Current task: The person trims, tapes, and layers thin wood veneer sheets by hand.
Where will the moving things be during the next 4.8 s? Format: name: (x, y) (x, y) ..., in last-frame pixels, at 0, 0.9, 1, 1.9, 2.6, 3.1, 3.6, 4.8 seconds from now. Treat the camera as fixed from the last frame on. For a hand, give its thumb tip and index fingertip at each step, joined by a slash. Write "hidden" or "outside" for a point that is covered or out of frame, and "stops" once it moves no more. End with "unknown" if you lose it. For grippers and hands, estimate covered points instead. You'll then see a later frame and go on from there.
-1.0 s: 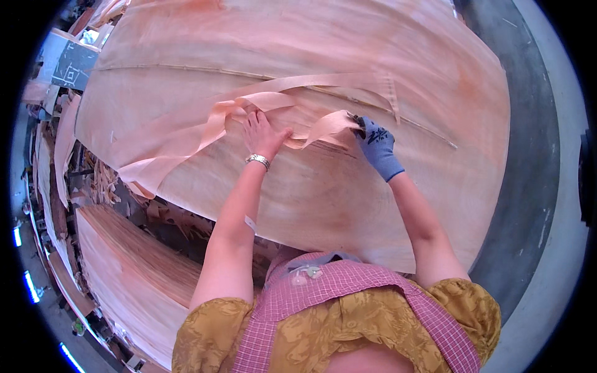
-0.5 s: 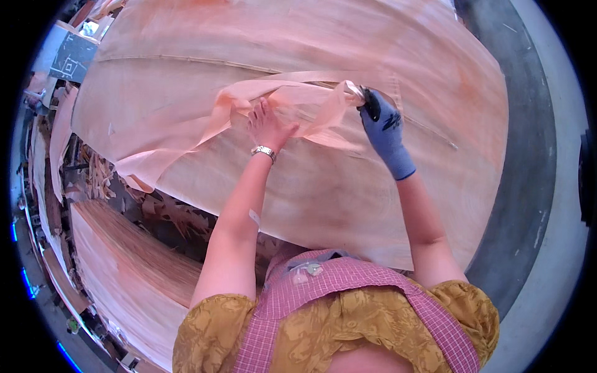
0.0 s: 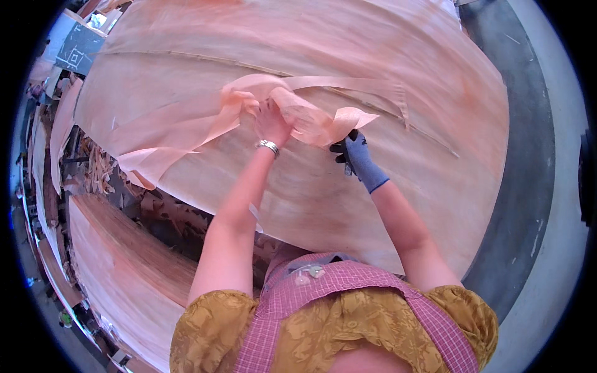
long curled veneer strip: (247, 98) (172, 127) (171, 130) (177, 119) stops
small black utility knife: (350, 154) (287, 214) (292, 206) (232, 189) (353, 137) (335, 133) (371, 132) (389, 166)
white perforated tape strip: (256, 215) (256, 215) (256, 215) (199, 217) (337, 179) (322, 151) (357, 152) (371, 176)
left hand: (289, 118)/(272, 102) (161, 147)/(162, 147) (159, 147)/(161, 147) (195, 29)/(202, 29) (309, 141)/(312, 133) (303, 138)/(312, 124) (301, 140)/(312, 123) (346, 184)/(351, 155)
right hand: (338, 133)/(335, 132) (292, 224)/(290, 196) (293, 220)/(293, 194) (225, 221)/(209, 193) (335, 145)/(332, 146) (321, 137)/(318, 142) (358, 144)/(355, 148) (375, 168)/(370, 171)

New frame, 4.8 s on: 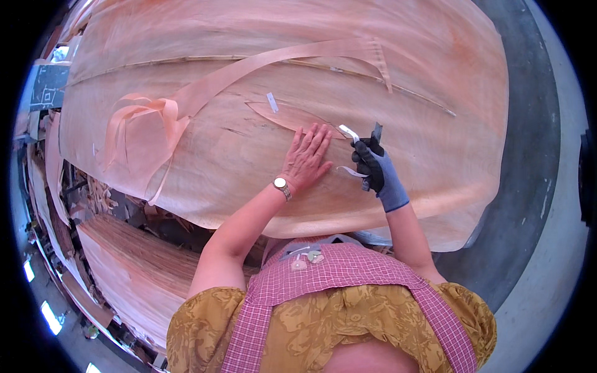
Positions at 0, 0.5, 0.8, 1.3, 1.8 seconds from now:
small black utility knife: (376, 138) (363, 147) (370, 142) (297, 117) (299, 133)
white perforated tape strip: (354, 154) (345, 154) (362, 151) (302, 159) (308, 154)
left hand: (330, 163)/(330, 132) (330, 159)/(340, 136) (333, 156)/(343, 139) (271, 139)/(278, 122) (279, 136)/(284, 120)
right hand: (360, 144)/(354, 146) (350, 152)/(345, 152) (360, 149)/(359, 151) (285, 125)/(290, 126) (287, 147)/(290, 149)

